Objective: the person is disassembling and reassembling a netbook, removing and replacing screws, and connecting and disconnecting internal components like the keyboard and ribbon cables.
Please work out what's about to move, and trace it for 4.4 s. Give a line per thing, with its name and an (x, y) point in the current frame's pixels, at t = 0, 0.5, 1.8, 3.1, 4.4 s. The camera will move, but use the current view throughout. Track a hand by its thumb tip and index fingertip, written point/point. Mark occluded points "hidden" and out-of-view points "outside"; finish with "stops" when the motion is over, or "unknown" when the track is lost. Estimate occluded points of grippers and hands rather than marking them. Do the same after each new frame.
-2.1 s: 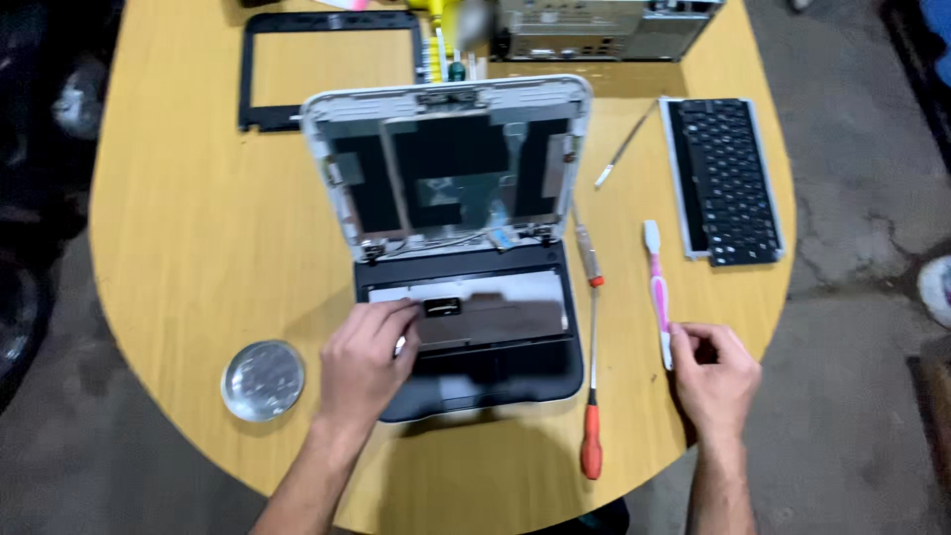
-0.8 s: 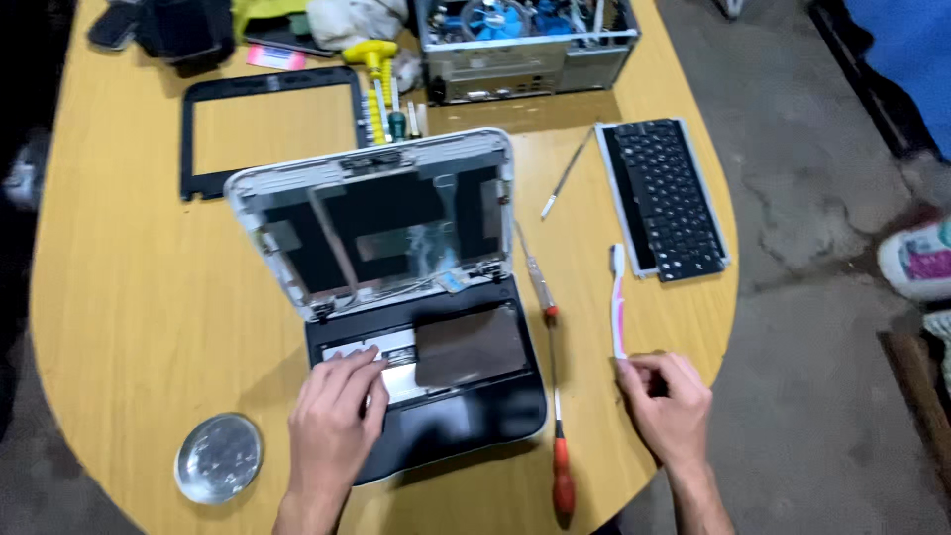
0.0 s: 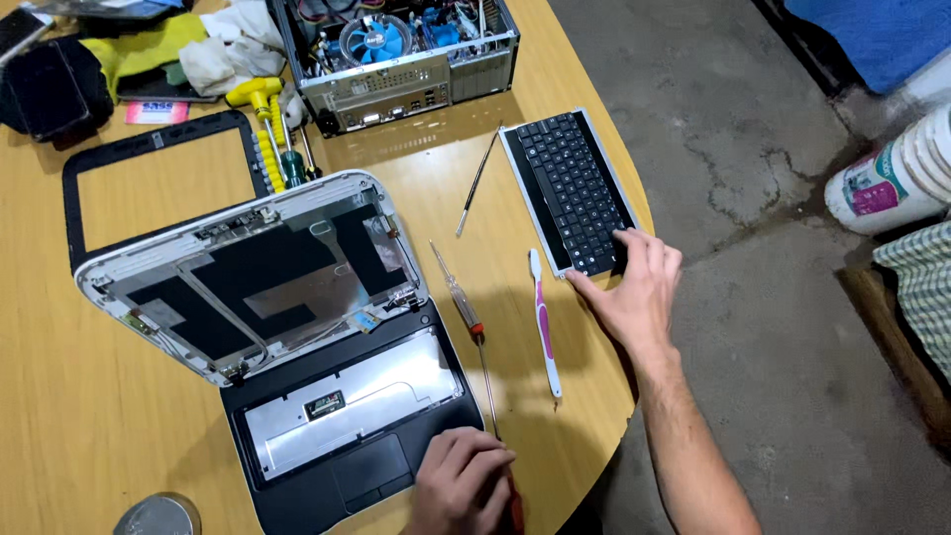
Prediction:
black netbook keyboard with silver underside and ribbon cable: (576, 193) (602, 207) (350, 358) (348, 352) (318, 491)
left hand: (503, 461)/(503, 451) (487, 483)/(486, 474) (248, 426)/(241, 401) (237, 411)/(215, 384) outside
right hand: (570, 275)/(617, 233) (592, 298)/(655, 234) (426, 339)/(434, 276) (442, 321)/(456, 284) (411, 516)/(366, 466)

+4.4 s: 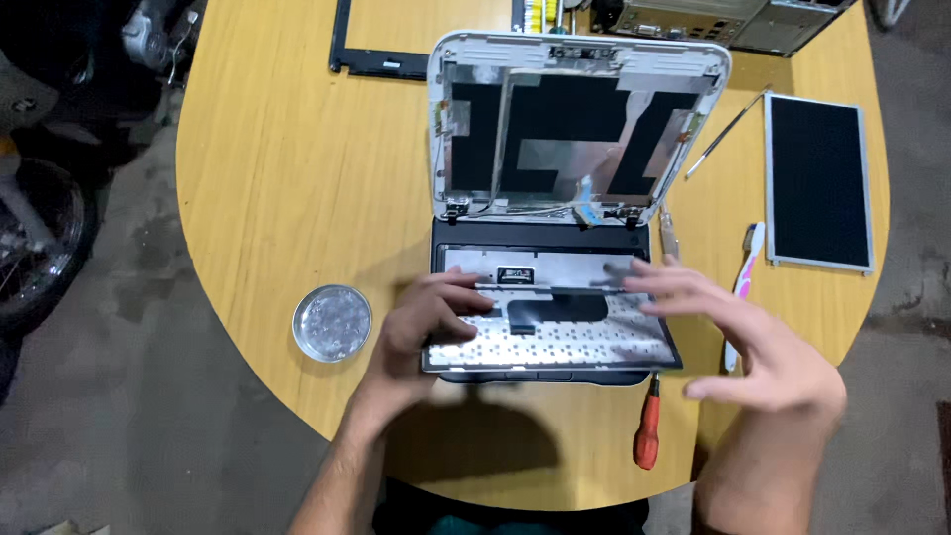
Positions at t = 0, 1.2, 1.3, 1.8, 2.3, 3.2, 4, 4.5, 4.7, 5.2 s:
black netbook keyboard with silver underside and ribbon cable: (550, 330) (546, 362) (547, 358) (528, 351) (533, 338) (531, 347) (545, 342) (558, 332) (561, 334) (569, 335)
left hand: (489, 341)/(471, 334) (487, 373)/(479, 375) (484, 371)/(477, 370) (426, 374)/(467, 340) (518, 303)/(518, 285) (506, 304)/(514, 294) (489, 389)/(484, 348) (535, 302)/(539, 282) (535, 301)/(540, 287) (522, 287)/(521, 282)
right hand: (665, 384)/(627, 324) (552, 306)/(544, 307) (545, 301)/(545, 300) (543, 312)/(537, 305) (530, 320)/(520, 316) (515, 302)/(524, 284) (541, 303)/(542, 278) (545, 291)/(536, 285) stops

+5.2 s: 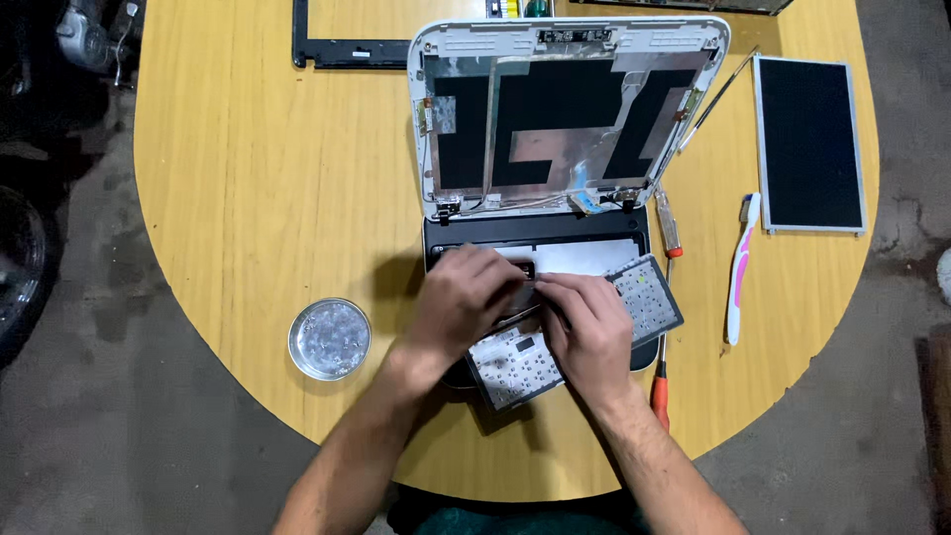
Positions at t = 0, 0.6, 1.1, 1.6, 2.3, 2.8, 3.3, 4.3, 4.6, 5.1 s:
black netbook keyboard with silver underside and ribbon cable: (574, 333) (572, 334) (578, 336) (565, 335) (559, 333) (559, 334) (554, 332) (548, 335) stops
left hand: (520, 286)/(519, 282) (514, 274)/(510, 270) (510, 269)/(497, 271) (486, 238)/(488, 234) (481, 251)/(484, 252) (483, 254)/(485, 253) (481, 253)/(482, 253) (481, 253)/(482, 250) (487, 263)/(485, 258) (504, 276)/(495, 285)
right hand: (545, 294)/(537, 286) (547, 283)/(540, 274) (547, 291)/(546, 276) (530, 278)/(522, 273) (530, 271)/(524, 267) (524, 281)/(517, 276) (523, 282)/(516, 275) stops

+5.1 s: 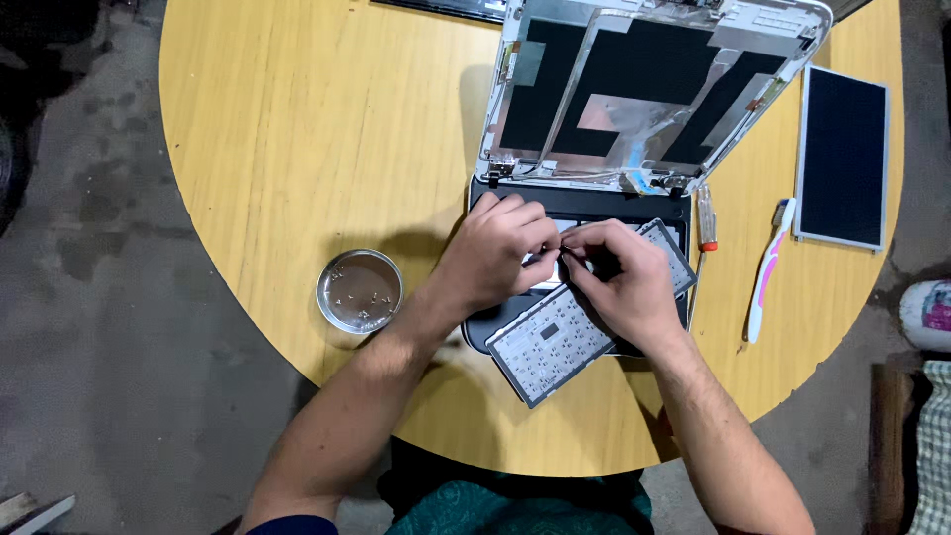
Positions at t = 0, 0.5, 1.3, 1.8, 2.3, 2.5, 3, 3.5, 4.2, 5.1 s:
left hand: (553, 245)/(543, 253) (549, 239)/(542, 255) (550, 236)/(551, 237) (549, 237)/(541, 242) (551, 235)/(543, 238) (551, 233)/(546, 238) (548, 241)/(544, 242) (546, 241)/(541, 244) (532, 236)/(525, 238) (534, 235)/(529, 236)

